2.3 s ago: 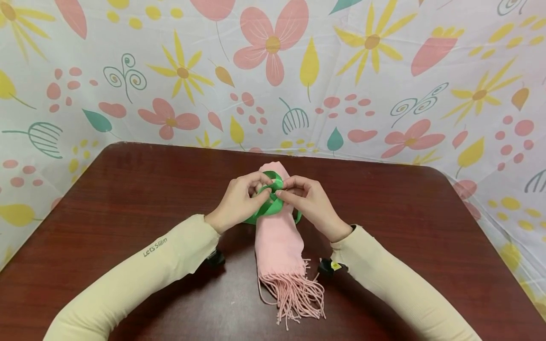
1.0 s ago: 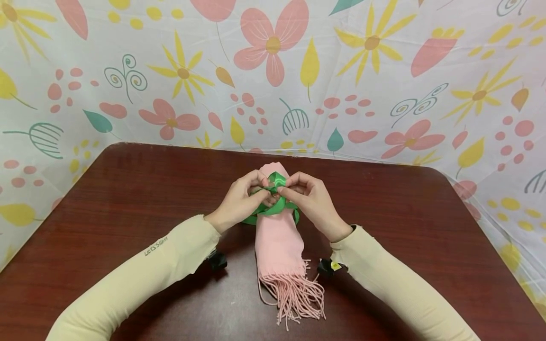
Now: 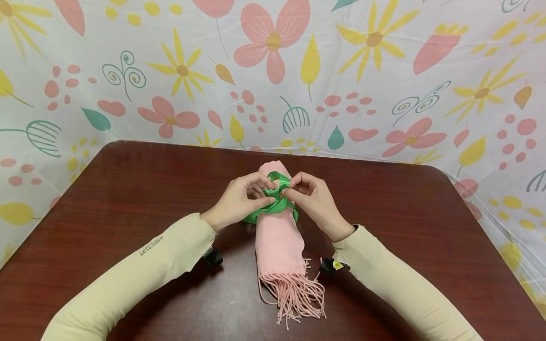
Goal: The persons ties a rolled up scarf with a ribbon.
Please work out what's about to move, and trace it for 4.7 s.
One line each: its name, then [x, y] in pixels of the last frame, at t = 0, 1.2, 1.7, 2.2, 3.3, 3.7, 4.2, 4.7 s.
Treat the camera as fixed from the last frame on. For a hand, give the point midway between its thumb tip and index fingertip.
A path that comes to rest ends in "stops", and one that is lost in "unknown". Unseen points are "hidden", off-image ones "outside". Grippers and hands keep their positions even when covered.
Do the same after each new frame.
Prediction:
left hand: [284, 195] [282, 192] [274, 184] [270, 192] [267, 185] [266, 186] [261, 188] [254, 191]
right hand: [294, 191] [290, 192] [294, 190] [300, 191] [303, 193] [306, 193] [312, 195] [319, 198]

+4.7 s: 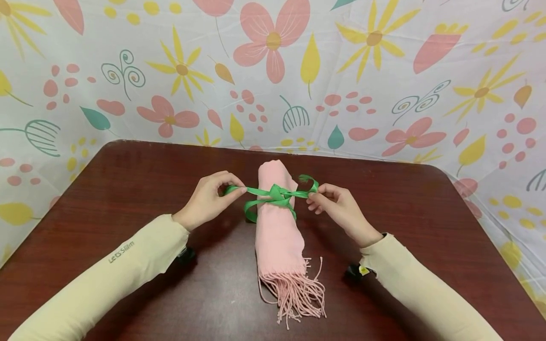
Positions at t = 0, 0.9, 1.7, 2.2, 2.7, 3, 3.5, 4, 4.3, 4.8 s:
left hand: [254, 191] [238, 193] [222, 193] [215, 196] [208, 197] [207, 197] [204, 200] [205, 201] [209, 204] [218, 207]
right hand: [319, 197] [329, 201] [337, 201] [342, 203] [345, 206] [347, 210] [348, 212] [349, 215] [347, 216] [343, 218]

